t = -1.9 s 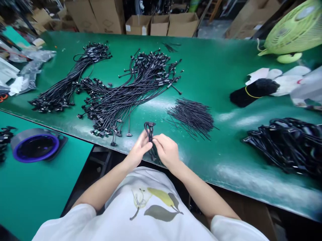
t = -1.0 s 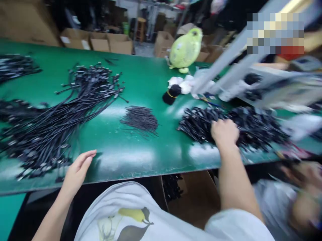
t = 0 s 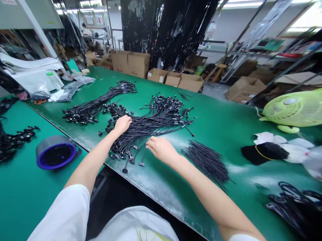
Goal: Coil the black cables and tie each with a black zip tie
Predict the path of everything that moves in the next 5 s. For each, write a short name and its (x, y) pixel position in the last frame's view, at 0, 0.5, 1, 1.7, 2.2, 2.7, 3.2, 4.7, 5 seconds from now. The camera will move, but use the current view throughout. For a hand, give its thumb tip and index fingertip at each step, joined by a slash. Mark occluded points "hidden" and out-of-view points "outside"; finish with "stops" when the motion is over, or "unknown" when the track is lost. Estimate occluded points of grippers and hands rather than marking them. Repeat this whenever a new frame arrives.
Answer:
black cable: hidden (151, 129) (146, 137) (144, 144) (148, 143) (166, 172) (163, 163) (171, 201) (175, 198)
left hand: (131, 120)/(131, 120) (141, 142)/(144, 139) (119, 139)/(121, 142) (122, 142)/(131, 142) (134, 147)/(140, 145) (165, 176)/(166, 182) (154, 170)/(157, 183) (178, 217)/(178, 222) (174, 203)/(175, 214)
right hand: (149, 146)/(149, 147) (161, 115)/(161, 117) (188, 141)/(190, 144) (189, 183)/(184, 179) (193, 185)/(187, 181) (172, 174)/(171, 167) (173, 165)/(169, 170) (175, 180)/(160, 189) (185, 180)/(164, 189)

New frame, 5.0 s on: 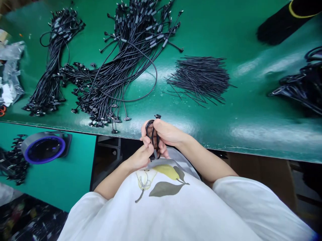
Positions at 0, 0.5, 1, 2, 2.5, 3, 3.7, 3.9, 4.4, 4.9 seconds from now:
black cable: (153, 139) (156, 140) (161, 141) (161, 136) (157, 121) (164, 118) (151, 132) (152, 130) (142, 118) (139, 125)
black zip tie: hidden hidden hidden hidden (220, 80) (156, 119) hidden hidden hidden hidden
left hand: (152, 144)/(161, 148) (154, 138)/(161, 148) (163, 140)/(165, 148) (159, 139)/(162, 137) (157, 124)/(157, 128) (163, 121)/(165, 114) (155, 129)/(156, 120) (154, 130)/(157, 119) (131, 110)/(148, 118) (128, 116)/(144, 124)
right hand: (155, 119)/(142, 136) (150, 109)/(152, 123) (158, 112)/(158, 121) (163, 140)/(165, 137) (224, 77)/(218, 80) (171, 117)/(168, 120) (156, 136)/(153, 133) (156, 130)/(157, 130) (145, 116)/(148, 121) (145, 122)/(146, 126)

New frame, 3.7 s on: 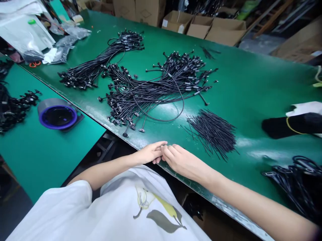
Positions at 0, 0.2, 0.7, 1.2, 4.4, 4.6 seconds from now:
black cable: (162, 151) (162, 151) (164, 136) (159, 141) hidden hidden
black cable: hidden hidden hidden hidden (148, 99) (161, 142)
left hand: (167, 151)/(167, 143) (164, 151)/(169, 143) (164, 126)/(169, 139) (161, 129)/(166, 143) (138, 125)/(140, 131) (158, 137)/(166, 135)
right hand: (168, 158)/(163, 154) (169, 152)/(167, 153) (168, 136)/(165, 141) (164, 140)/(160, 144) unknown

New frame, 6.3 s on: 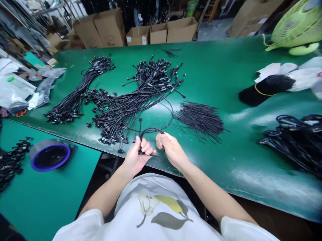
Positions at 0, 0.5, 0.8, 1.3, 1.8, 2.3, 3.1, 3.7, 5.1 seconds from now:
black cable: (150, 129) (154, 155) (160, 157) (162, 155) (165, 168) (172, 166) (169, 142) (158, 161) (152, 152)
left hand: (142, 136)/(144, 150) (161, 162)/(157, 168) (162, 166)/(165, 169) (162, 158)/(160, 167) (171, 168)/(164, 177) (177, 169)/(171, 176) (171, 145)/(173, 141) (165, 159)/(160, 163) (154, 141)/(162, 143)
right hand: (161, 133)/(161, 144) (158, 139)/(150, 144) (163, 139)/(153, 146) (168, 133)/(161, 138) (167, 171)/(168, 170) (174, 170)/(175, 170) (175, 149)/(172, 151) (163, 163)/(164, 162) (161, 150)/(159, 152)

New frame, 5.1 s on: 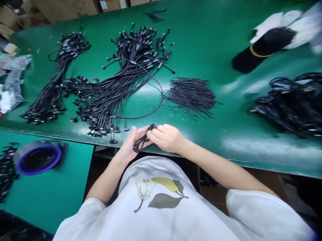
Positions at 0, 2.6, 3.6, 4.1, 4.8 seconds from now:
black cable: (159, 106) (138, 133) (138, 125) (136, 113) (147, 140)
left hand: (144, 127)/(153, 127) (124, 129)/(130, 125) (126, 136)/(138, 137) (121, 129)/(137, 138) (158, 153)/(162, 150)
right hand: (152, 135)/(152, 137) (148, 127)/(151, 130) (136, 126)/(141, 117) unknown

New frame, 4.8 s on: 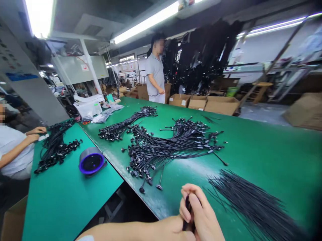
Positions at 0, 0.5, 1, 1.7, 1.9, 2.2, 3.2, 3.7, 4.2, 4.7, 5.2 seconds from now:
black cable: (189, 213) (196, 234) (200, 221) outside outside outside (203, 222) (200, 219) (201, 214) (193, 231) (194, 229)
left hand: outside (203, 239)/outside (202, 220)/(202, 231) outside outside outside (208, 227)/(201, 232) (208, 225)/(204, 234) (199, 220)/(204, 208) (200, 233)/(203, 223) (194, 224)/(197, 213)
right hand: (189, 188)/(184, 189) (187, 191)/(188, 201) (199, 188)/(195, 190) outside outside (234, 240)/(228, 235) outside (292, 234)/(287, 234) (198, 226)/(190, 220) (196, 236)/(198, 238) (196, 233)/(199, 232)

